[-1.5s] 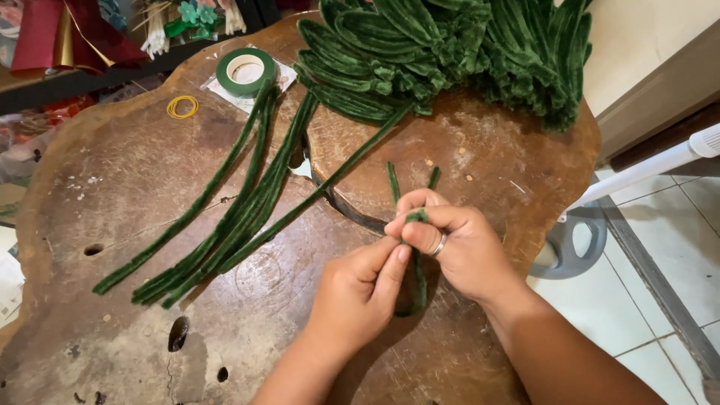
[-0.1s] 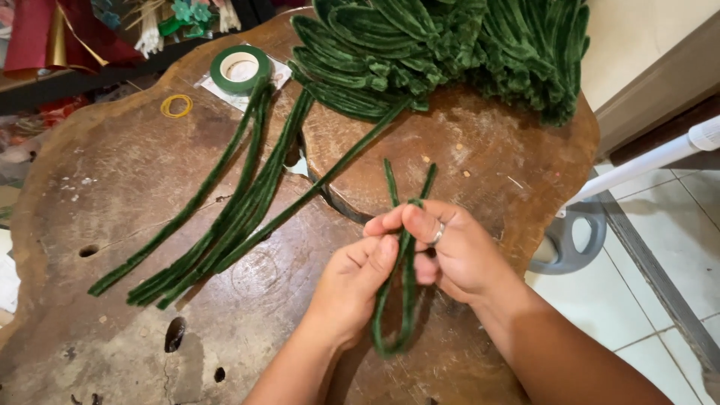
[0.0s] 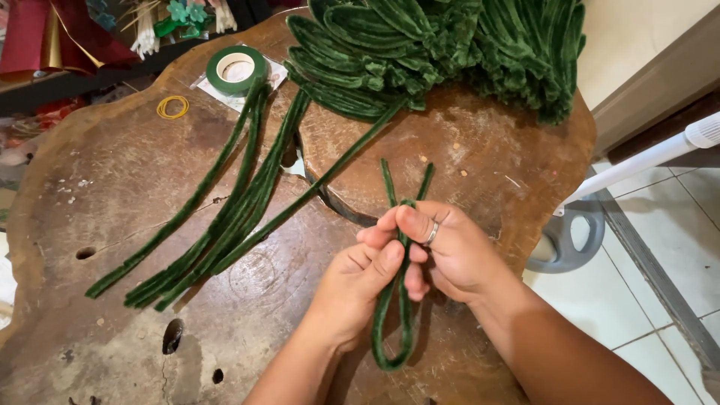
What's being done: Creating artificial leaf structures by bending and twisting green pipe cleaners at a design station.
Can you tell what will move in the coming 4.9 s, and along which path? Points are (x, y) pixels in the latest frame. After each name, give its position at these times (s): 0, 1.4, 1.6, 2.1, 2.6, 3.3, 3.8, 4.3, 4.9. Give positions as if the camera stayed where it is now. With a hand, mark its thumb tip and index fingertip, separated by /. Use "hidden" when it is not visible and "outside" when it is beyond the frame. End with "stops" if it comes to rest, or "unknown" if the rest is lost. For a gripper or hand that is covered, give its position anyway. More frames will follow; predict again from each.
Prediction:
green pipe cleaner: (395, 295) (463, 232) (459, 230) (422, 190) stops
green pipe cleaner: (297, 204) (297, 204) (297, 204) (307, 200) (407, 256) (399, 247) (412, 245) (389, 259) (388, 246)
left hand: (399, 247)/(424, 258) (430, 322)/(437, 344) (400, 325)/(394, 315) (320, 206)/(307, 189) (404, 293)/(415, 220) (380, 252)/(401, 244) (390, 267)/(408, 266) (384, 269)/(404, 233) (382, 271)/(389, 296)
right hand: (401, 210)/(381, 232) (478, 142)/(463, 151) (461, 152)/(455, 160) (434, 176)/(457, 143) (400, 201)/(397, 210) (426, 177)/(414, 166) (427, 198)/(415, 186) (398, 241)/(385, 232) (384, 255)/(376, 251)

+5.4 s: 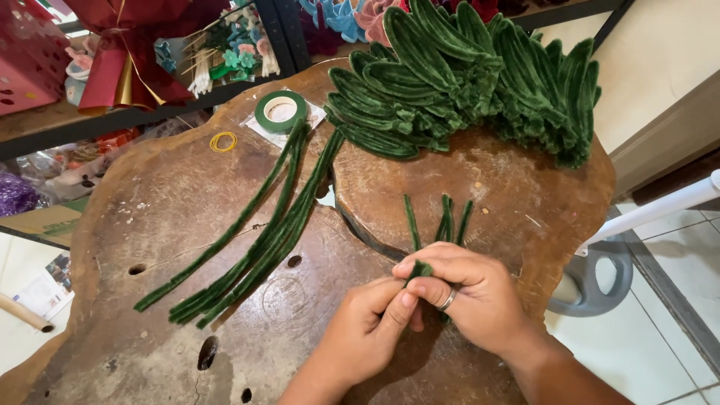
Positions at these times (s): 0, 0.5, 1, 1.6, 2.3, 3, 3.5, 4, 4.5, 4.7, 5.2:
green pipe cleaner: (446, 227) (446, 227) (446, 227) (446, 227) (446, 227) (473, 243) (434, 272) (439, 262) (444, 258) (439, 261) (438, 259)
green pipe cleaner: (419, 275) (413, 343) (437, 327) (459, 312) (453, 226) (361, 216) (384, 281) (359, 309) (359, 311) (349, 311) (357, 311)
left hand: (413, 294)/(416, 327) (418, 288)/(436, 314) (429, 301)/(443, 328) (436, 337)/(453, 361) (401, 251)/(396, 230) (315, 225)/(311, 209) (339, 237)/(338, 206) (356, 256)/(363, 218) (365, 256)/(360, 224) (369, 258)/(367, 229) (367, 256)/(360, 238)
right hand: (412, 282)/(406, 285) (415, 260)/(396, 275) (424, 240)/(414, 255) (440, 228)/(432, 236) (499, 189)/(495, 188) (466, 241)/(476, 241) (441, 279)/(434, 265) (451, 269)/(447, 258) (449, 270)/(434, 246) (446, 274)/(431, 255) (438, 271)/(430, 257)

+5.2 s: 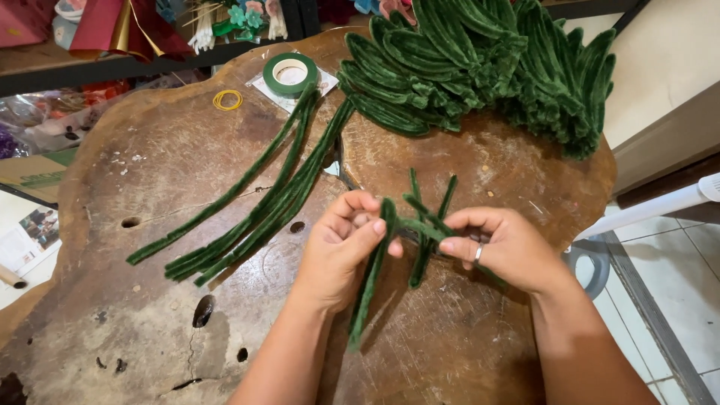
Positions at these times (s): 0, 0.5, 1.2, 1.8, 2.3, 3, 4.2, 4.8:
green pipe cleaner: (448, 234) (441, 236) (512, 220) (365, 182) (355, 197) (344, 202) stops
green pipe cleaner: (372, 273) (405, 295) (470, 331) (437, 304) (447, 244) (439, 241) (446, 288) (441, 297)
left hand: (379, 224)/(372, 207) (425, 249)/(424, 222) (476, 331)/(480, 288) (402, 224)/(406, 228) (404, 230)/(405, 217) (397, 229)/(403, 219) (407, 244)/(414, 230) (413, 254)/(415, 228)
right hand: (444, 247)/(437, 232) (431, 239)/(424, 226) (503, 179)/(492, 180) (405, 269)/(421, 234) (423, 239)/(419, 230) (429, 238)/(413, 228) (426, 264)/(415, 230) (419, 255)/(418, 236)

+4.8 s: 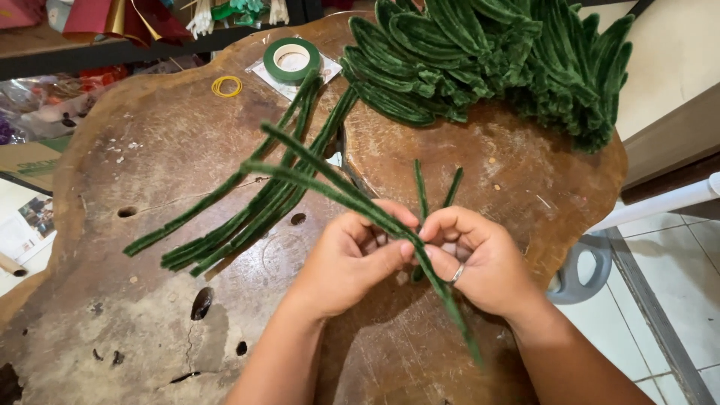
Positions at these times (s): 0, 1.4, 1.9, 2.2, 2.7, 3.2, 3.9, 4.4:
green pipe cleaner: (343, 191) (354, 194) (338, 199) (328, 205) (348, 184) (343, 172) (335, 170) (240, 163)
green pipe cleaner: (444, 295) (424, 269) (454, 262) (450, 262) (455, 255) (470, 284) (455, 299) (398, 236)
left hand: (416, 251)/(419, 223) (412, 259)/(413, 196) (419, 253)/(410, 187) (409, 248)/(388, 175) (424, 231)/(427, 221) (409, 226)/(411, 228) (408, 220)/(402, 226) (298, 187)/(308, 182)
right hand: (422, 250)/(421, 231) (422, 260)/(421, 248) (423, 264)/(417, 240) (415, 252)/(418, 244) (425, 234)/(429, 234) (436, 242)/(427, 237) (422, 268)/(422, 263) (417, 238)/(442, 252)

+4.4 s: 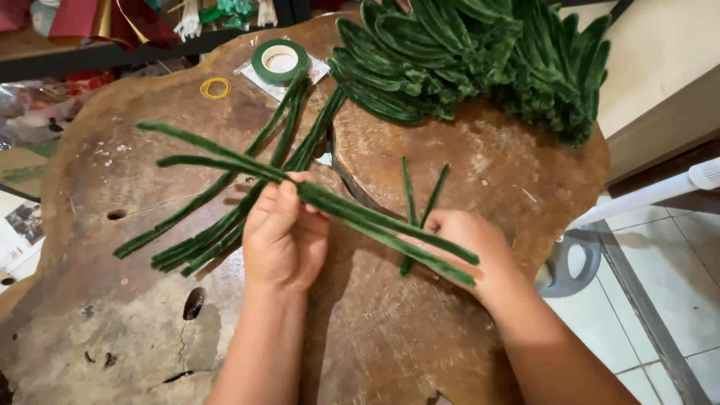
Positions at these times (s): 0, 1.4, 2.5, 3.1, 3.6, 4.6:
green pipe cleaner: (231, 161) (286, 155) (289, 154) (168, 193) (212, 179) (210, 180)
green pipe cleaner: (388, 231) (418, 261) (422, 259) (325, 163) (381, 188) (376, 188)
green pipe cleaner: (415, 223) (448, 231) (445, 200) (503, 177) (446, 187) (444, 191)
left hand: (289, 184)/(298, 179) (363, 209)/(368, 206) (365, 201)/(367, 198) (231, 179)/(234, 171) (287, 185)/(293, 177) (282, 181)/(287, 185)
right hand: (409, 233)/(433, 247) (451, 202)/(442, 203) (452, 211)/(454, 194) (504, 185)/(508, 166) (447, 194)/(452, 177) (444, 198)/(447, 182)

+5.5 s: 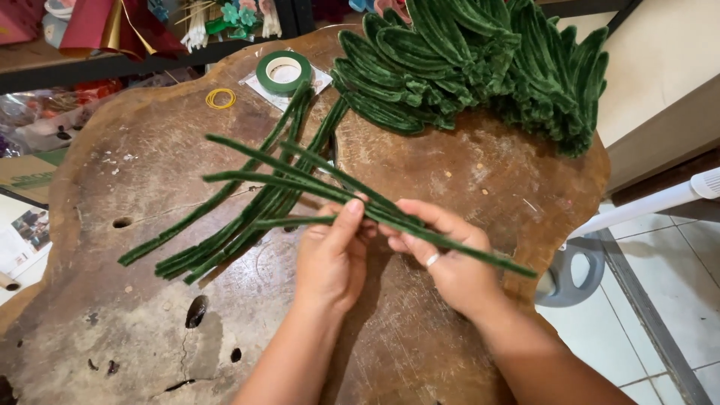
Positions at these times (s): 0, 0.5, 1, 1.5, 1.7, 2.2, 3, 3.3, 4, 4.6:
green pipe cleaner: (292, 177) (303, 174) (337, 175) (433, 192) (458, 210) (371, 193) (360, 190) stops
green pipe cleaner: (450, 244) (452, 282) (443, 280) (446, 338) (448, 344) (441, 294) (444, 314) (461, 298) (459, 308) (459, 307)
green pipe cleaner: (394, 218) (397, 225) (399, 230) (416, 256) (419, 258) (400, 212) (409, 222) stops
left hand: (358, 201)/(359, 210) (370, 212)/(371, 221) (411, 231)/(410, 233) (447, 274)/(445, 281) (443, 297)/(452, 283) (401, 232)/(388, 250) (414, 237)/(407, 248) (413, 244)/(404, 254) (410, 239)/(405, 251) (413, 244)/(408, 253)
right hand: (400, 236)/(394, 208) (410, 239)/(409, 232) (416, 233)/(420, 215) (418, 259)/(405, 235) (412, 271)/(416, 265) (426, 264)/(415, 212) (407, 261)/(413, 224) (417, 253)/(407, 228) (415, 248)/(409, 229) (420, 246)/(410, 227)

